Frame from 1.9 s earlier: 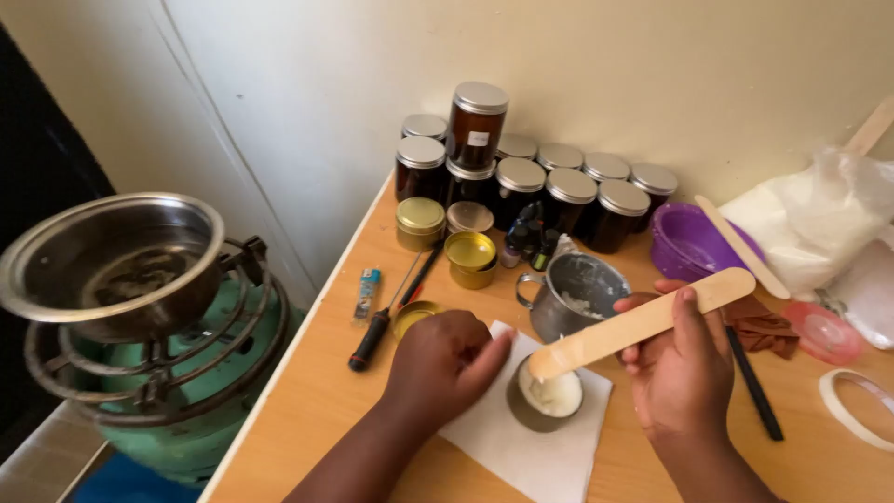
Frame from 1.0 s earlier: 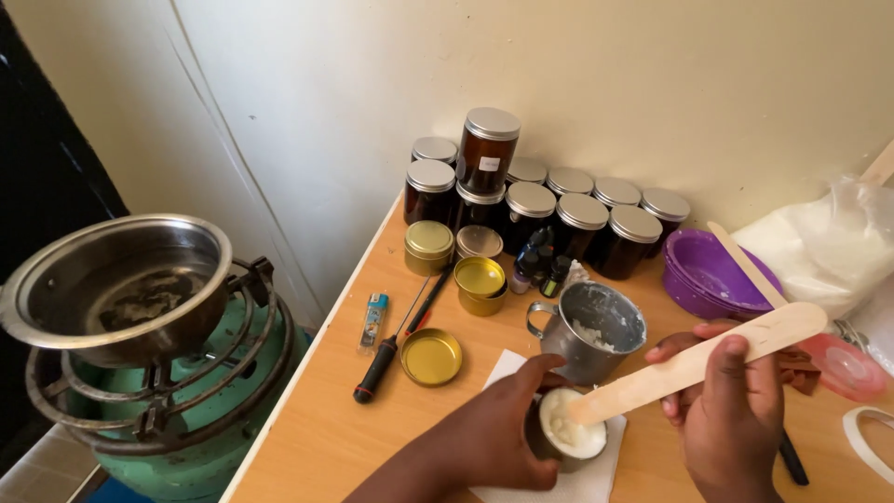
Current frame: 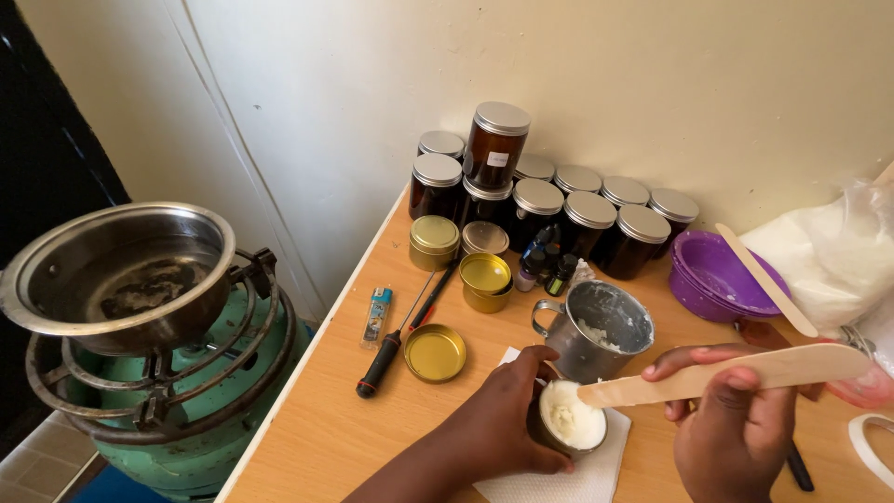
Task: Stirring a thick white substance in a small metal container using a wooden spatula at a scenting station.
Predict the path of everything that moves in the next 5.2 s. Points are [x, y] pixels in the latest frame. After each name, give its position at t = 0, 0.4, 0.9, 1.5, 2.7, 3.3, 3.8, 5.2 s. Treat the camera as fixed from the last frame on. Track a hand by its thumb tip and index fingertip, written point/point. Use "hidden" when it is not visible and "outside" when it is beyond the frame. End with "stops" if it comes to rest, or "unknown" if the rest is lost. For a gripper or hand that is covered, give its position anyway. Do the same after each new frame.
wide wooden spatula: [724, 379] [702, 387] [684, 366] [648, 357] [690, 375] [657, 349] [682, 354] [671, 346]
left hand: [568, 474]/[558, 360] [563, 475]/[568, 379] [562, 475]/[567, 383] [562, 478]/[570, 387] [554, 480]/[566, 384] [556, 480]/[568, 384] [562, 481]/[565, 367] [565, 498]/[571, 367]
right hand: [747, 372]/[709, 359] [704, 381]/[676, 372] [691, 353]/[664, 355] [674, 326]/[643, 340] [687, 364]/[655, 371] [678, 326]/[641, 342] [685, 344]/[649, 349] [700, 314]/[658, 335]

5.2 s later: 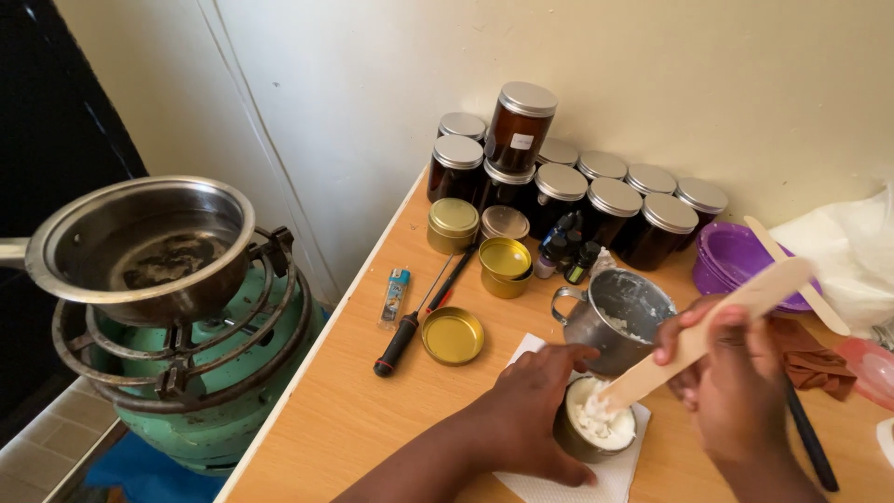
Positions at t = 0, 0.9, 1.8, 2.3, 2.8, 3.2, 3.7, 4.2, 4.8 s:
wide wooden spatula: [703, 337] [710, 352] [699, 334] [731, 340] [732, 343] [747, 343] [725, 348] [695, 344] [714, 337]
left hand: [588, 484]/[596, 355] [581, 470]/[590, 364] [570, 467]/[600, 355] [591, 481]/[594, 356] [579, 471]/[594, 357] [574, 471]/[595, 363] [575, 469]/[598, 374] [574, 469]/[597, 374] [578, 448]/[605, 350]
right hand: [736, 305]/[689, 325] [712, 341]/[675, 347] [731, 309]/[685, 324] [749, 332]/[706, 332] [746, 334]/[708, 335] [759, 335]/[713, 338] [731, 338]/[691, 343] [709, 330]/[667, 341] [737, 322]/[693, 333]

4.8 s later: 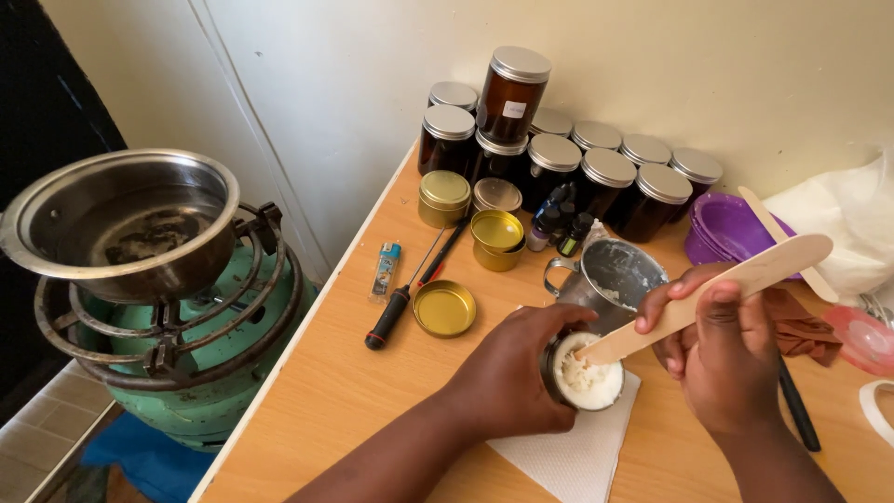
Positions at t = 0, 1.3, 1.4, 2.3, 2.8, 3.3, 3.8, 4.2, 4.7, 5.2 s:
wide wooden spatula: [703, 300] [733, 293] [757, 289] [751, 286] [739, 292] [707, 290] [717, 286] [726, 283] [721, 284] [602, 295]
small metal tin of white wax: [583, 372] [570, 344] [572, 347] [578, 373] [577, 382] stops
left hand: [566, 413]/[594, 317] [570, 388]/[567, 304] [572, 391]/[568, 307] [572, 422]/[576, 323] [591, 388]/[566, 300] [574, 346]/[550, 269] [571, 346]/[550, 269] [571, 346]/[549, 269] [575, 347]/[551, 271] [605, 334]/[590, 267]
right hand: [725, 285]/[681, 298] [750, 286]/[749, 279] [766, 288]/[778, 275] [771, 278]/[748, 279] [731, 282]/[733, 272] [687, 288]/[682, 283] [701, 280]/[698, 282] [714, 274]/[710, 277] [702, 273]/[710, 266] [644, 339]/[676, 267]

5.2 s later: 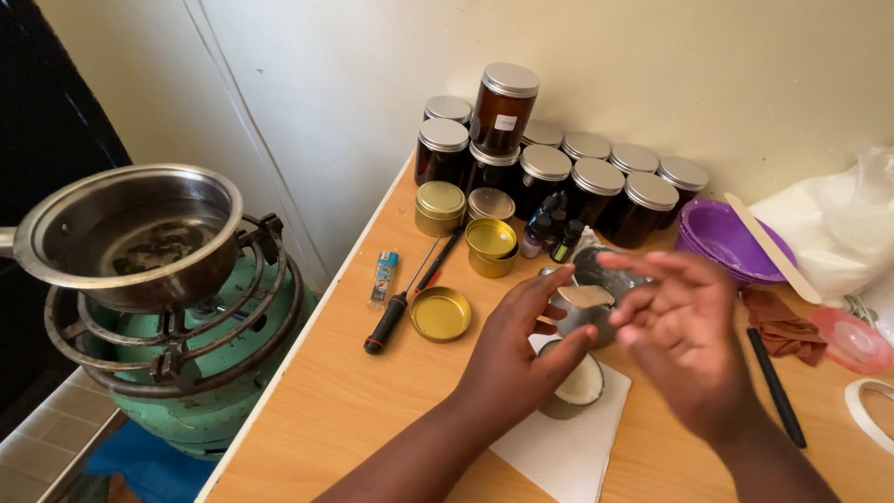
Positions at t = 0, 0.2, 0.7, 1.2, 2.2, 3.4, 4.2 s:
wide wooden spatula: [587, 296] [586, 293] [599, 287] [546, 267] [539, 282] [549, 294] [548, 291]
wooden spatula: [773, 249] [773, 249] [773, 249] [821, 241] [685, 321] [737, 417] [718, 282]
left hand: [590, 334]/[575, 270] [594, 332]/[583, 272] [596, 290]/[601, 283] [539, 265]/[546, 269] [520, 276]/[546, 262] [546, 284]/[549, 283] [550, 283]/[547, 281]
right hand: [626, 338]/[653, 269] [751, 258]/[778, 233] [865, 255]/[870, 243] [800, 270]/[809, 265] [693, 364]/[665, 329] [758, 489]/[765, 472] [704, 314]/[677, 310]

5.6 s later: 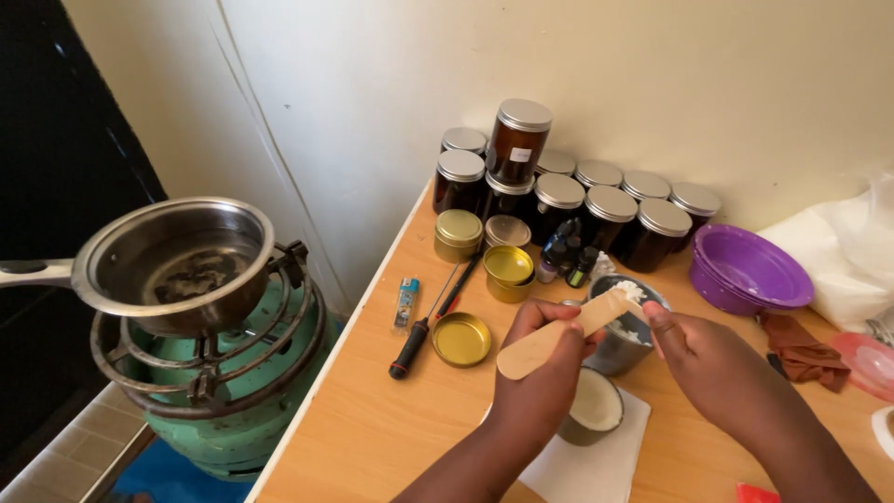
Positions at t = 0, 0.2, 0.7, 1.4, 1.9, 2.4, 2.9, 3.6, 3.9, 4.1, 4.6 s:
wooden spatula: [645, 319] [638, 316] [629, 310] [811, 451] [810, 454] [819, 459] [821, 453] [818, 464] [822, 463] [830, 456] [828, 459]
right hand: [651, 304]/[666, 365] [647, 305]/[657, 363] [642, 307]/[659, 367] [639, 302]/[649, 351] [635, 305]/[648, 358] [638, 308]/[645, 350] [642, 312]/[672, 367] [638, 310]/[661, 373] [640, 312]/[669, 372] [653, 301]/[670, 371] [647, 313]/[677, 368]

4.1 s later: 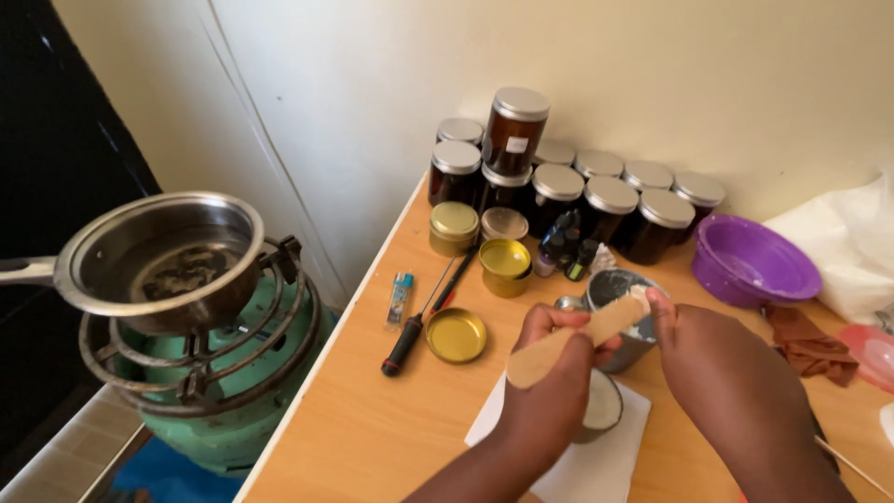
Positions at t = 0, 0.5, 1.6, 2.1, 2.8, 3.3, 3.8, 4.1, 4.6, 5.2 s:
wooden spatula: [841, 458] [839, 461] [838, 464] [848, 465] [660, 303] [678, 314] [689, 292] [666, 306] [733, 288] [668, 301]
left hand: [579, 333]/[581, 326] [566, 324]/[568, 316] [569, 327]/[572, 321] [570, 325]/[569, 320] [576, 325]/[579, 323] [593, 340]/[601, 334] [586, 337]/[591, 332] [567, 322]/[570, 318] [591, 320]/[596, 315] [577, 334]/[581, 306]
right hand: [654, 297]/[672, 369] [648, 309]/[679, 366] [647, 300]/[675, 365] [661, 291]/[676, 351] [676, 293]/[681, 352] [676, 291]/[664, 325] [695, 305]/[680, 303] [685, 321]/[662, 298] [740, 284]/[715, 324] [698, 297]/[688, 354]

